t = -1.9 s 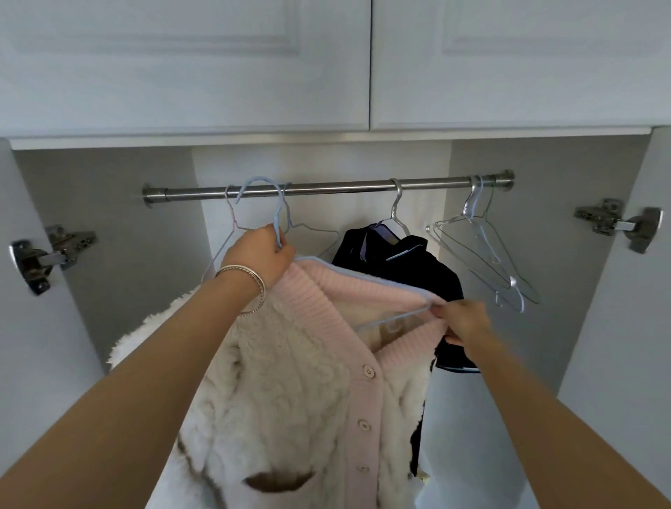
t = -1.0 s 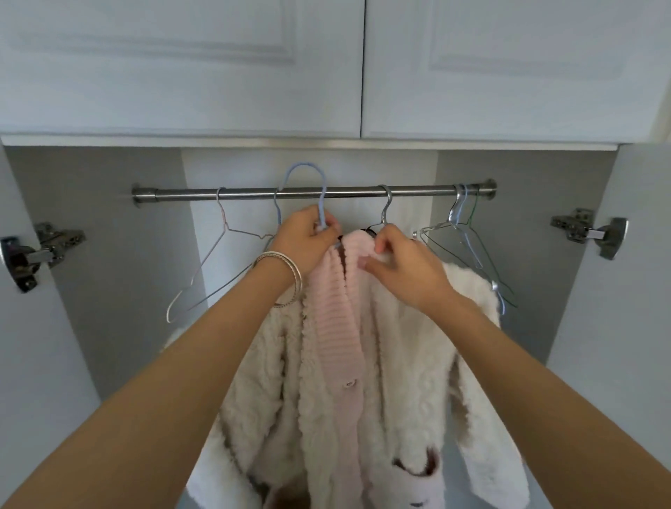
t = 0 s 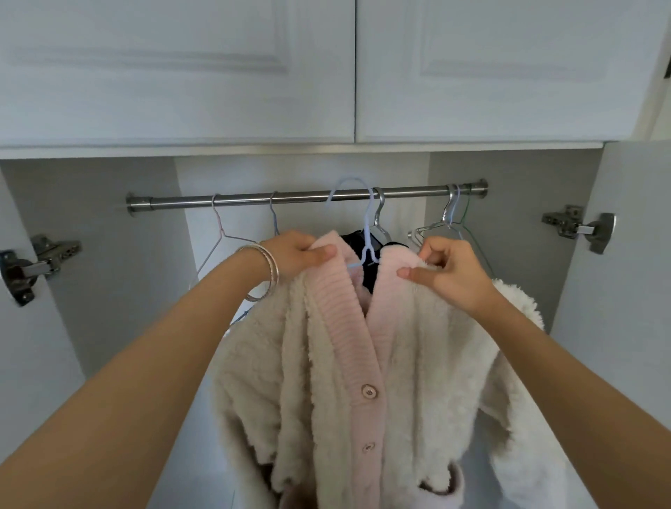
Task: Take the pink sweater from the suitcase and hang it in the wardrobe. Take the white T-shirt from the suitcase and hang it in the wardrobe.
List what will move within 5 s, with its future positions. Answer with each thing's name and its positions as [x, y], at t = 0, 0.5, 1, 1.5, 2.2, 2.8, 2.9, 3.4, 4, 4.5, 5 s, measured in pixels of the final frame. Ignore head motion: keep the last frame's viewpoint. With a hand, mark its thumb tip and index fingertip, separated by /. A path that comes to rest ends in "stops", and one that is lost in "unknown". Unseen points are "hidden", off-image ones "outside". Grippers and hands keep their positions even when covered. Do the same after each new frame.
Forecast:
fluffy cream and pink sweater: [367, 388] [374, 395] [401, 401] [419, 373] [354, 324] [379, 390] [394, 402] [342, 407] stops
light blue hanger: [368, 252] [399, 241] [405, 245] [390, 235] [335, 218] [382, 254] stops
left hand: [334, 245]/[318, 269] [353, 265]/[318, 275] [348, 261]/[325, 279] [346, 280]/[343, 274] [345, 266]/[349, 268] [384, 351]/[378, 359] [405, 352]/[400, 360] [553, 478]/[550, 489] unknown
right hand: [396, 270]/[422, 268] [420, 267]/[445, 267] [456, 297]/[495, 298] [430, 282]/[465, 290] [355, 258]/[350, 262] [386, 338]/[381, 331] [405, 339]/[399, 332] [580, 474]/[571, 469] unknown

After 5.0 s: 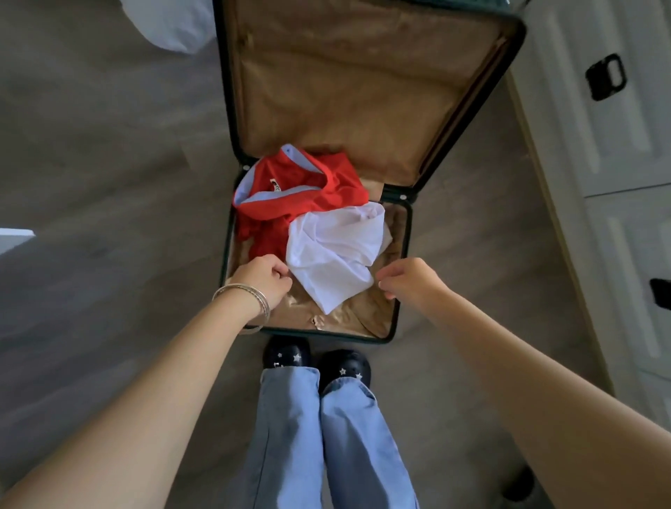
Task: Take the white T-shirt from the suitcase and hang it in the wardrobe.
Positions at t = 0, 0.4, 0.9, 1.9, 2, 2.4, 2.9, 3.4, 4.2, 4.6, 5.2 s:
left hand: [288, 276]/[292, 272] [304, 259]/[304, 245] [301, 263]/[299, 271] unknown
right hand: [383, 280]/[374, 276] [362, 268]/[359, 261] [375, 258]/[376, 252] unknown

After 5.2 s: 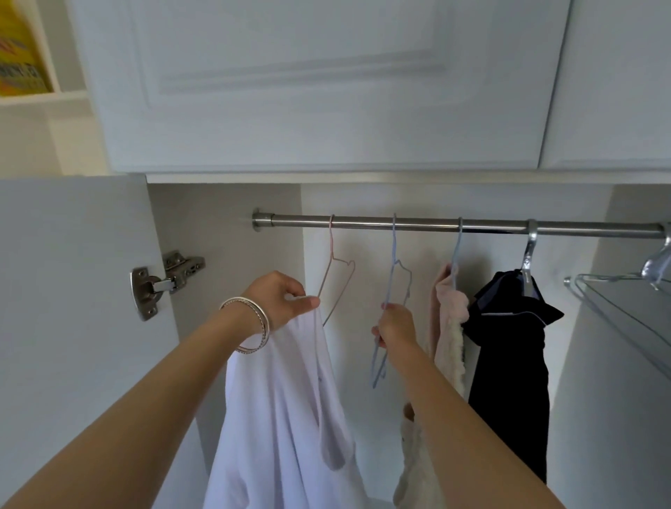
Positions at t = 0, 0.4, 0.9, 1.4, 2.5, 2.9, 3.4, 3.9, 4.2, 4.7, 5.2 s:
white T-shirt: [283, 420] [286, 426] [267, 459] outside outside outside outside outside outside outside outside
light blue hanger: [395, 262] [396, 250] [441, 297] [466, 352] [568, 414] [539, 412] [463, 358] [502, 350] [438, 349] [413, 339] [389, 316]
left hand: [318, 296]/[300, 311] [319, 293]/[290, 311] [302, 319]/[281, 323] [300, 337]/[306, 339] [266, 329]/[280, 333] [274, 347]/[264, 354] [282, 336]/[281, 324] [286, 322]/[275, 325] [315, 326]/[308, 333] [399, 359]/[373, 355] [388, 322]/[328, 343]
right hand: [389, 313]/[377, 306] [407, 300]/[397, 299] [448, 333]/[441, 334] [469, 362]/[462, 360] [568, 406]/[557, 430] [528, 395]/[521, 432] [450, 343]/[440, 384] [490, 339]/[480, 371] [421, 339]/[414, 372] [400, 322]/[390, 358] [378, 503]/[370, 469]

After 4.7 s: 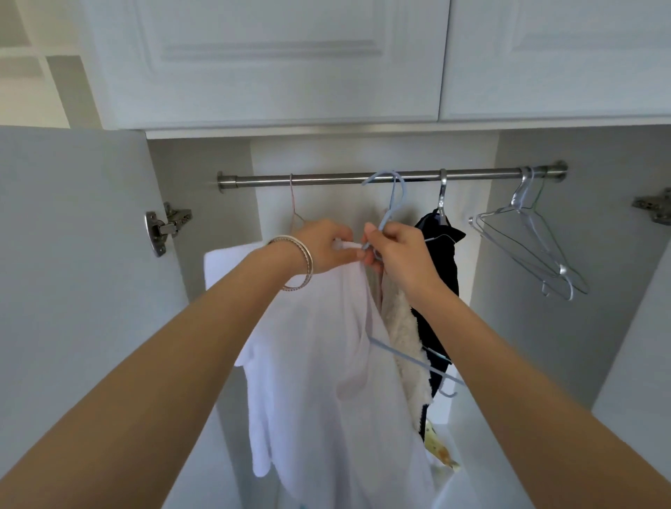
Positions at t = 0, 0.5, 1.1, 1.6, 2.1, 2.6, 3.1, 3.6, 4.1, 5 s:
white T-shirt: [320, 373] [308, 368] [286, 379] [325, 382] [349, 378] [376, 362] [397, 358] [413, 359] [358, 321] [309, 302]
light blue hanger: [372, 241] [355, 231] [323, 227] [313, 236] [324, 244] [378, 221] [387, 217] [392, 246] [346, 214] [329, 209]
left hand: [366, 248]/[348, 254] [356, 229]/[319, 243] [325, 226]/[289, 236] [316, 236]/[278, 254] [322, 241]/[288, 265] [379, 220]/[339, 235] [332, 246]/[307, 260] [325, 286]/[318, 284] [341, 248]/[341, 251] [320, 256]/[319, 259]
right hand: [365, 225]/[361, 246] [359, 347]/[351, 332] [352, 383]/[352, 361] [456, 329]/[456, 339] [507, 287]/[514, 286] [411, 249]/[410, 235] [428, 237]/[443, 263] [429, 261]/[442, 280] [362, 247]/[354, 245] [343, 249]/[347, 257]

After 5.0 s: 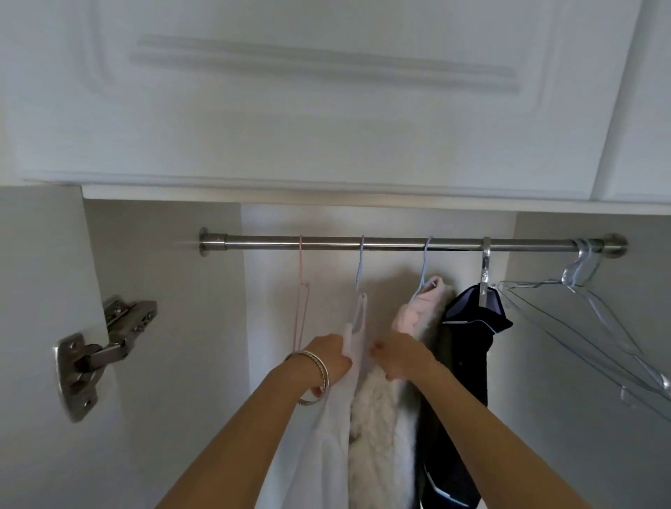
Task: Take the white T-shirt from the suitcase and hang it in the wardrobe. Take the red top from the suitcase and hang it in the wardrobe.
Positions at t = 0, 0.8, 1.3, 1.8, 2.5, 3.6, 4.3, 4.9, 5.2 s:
white T-shirt: [327, 430] outside hidden hidden hidden hidden hidden hidden hidden
light blue hanger: [358, 291] [382, 287] stops
left hand: [344, 356]/[339, 357] [432, 355]/[418, 312] outside unknown
right hand: [373, 343]/[375, 351] [490, 431]/[465, 406] unknown

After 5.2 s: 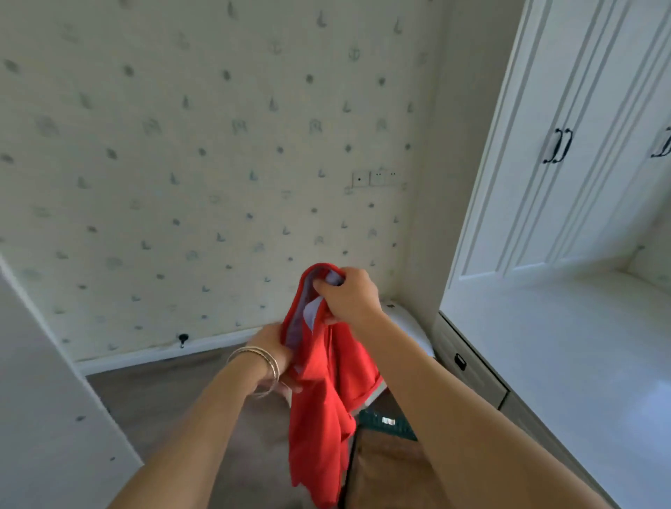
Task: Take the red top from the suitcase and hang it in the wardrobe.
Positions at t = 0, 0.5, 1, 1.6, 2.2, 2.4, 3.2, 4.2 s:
red polo top: [327, 383] [210, 400] outside hidden hidden hidden hidden hidden
left hand: [291, 353]/[302, 352] [87, 275]/[112, 254] unknown
right hand: [312, 283]/[316, 286] [248, 281]/[263, 299] outside unknown

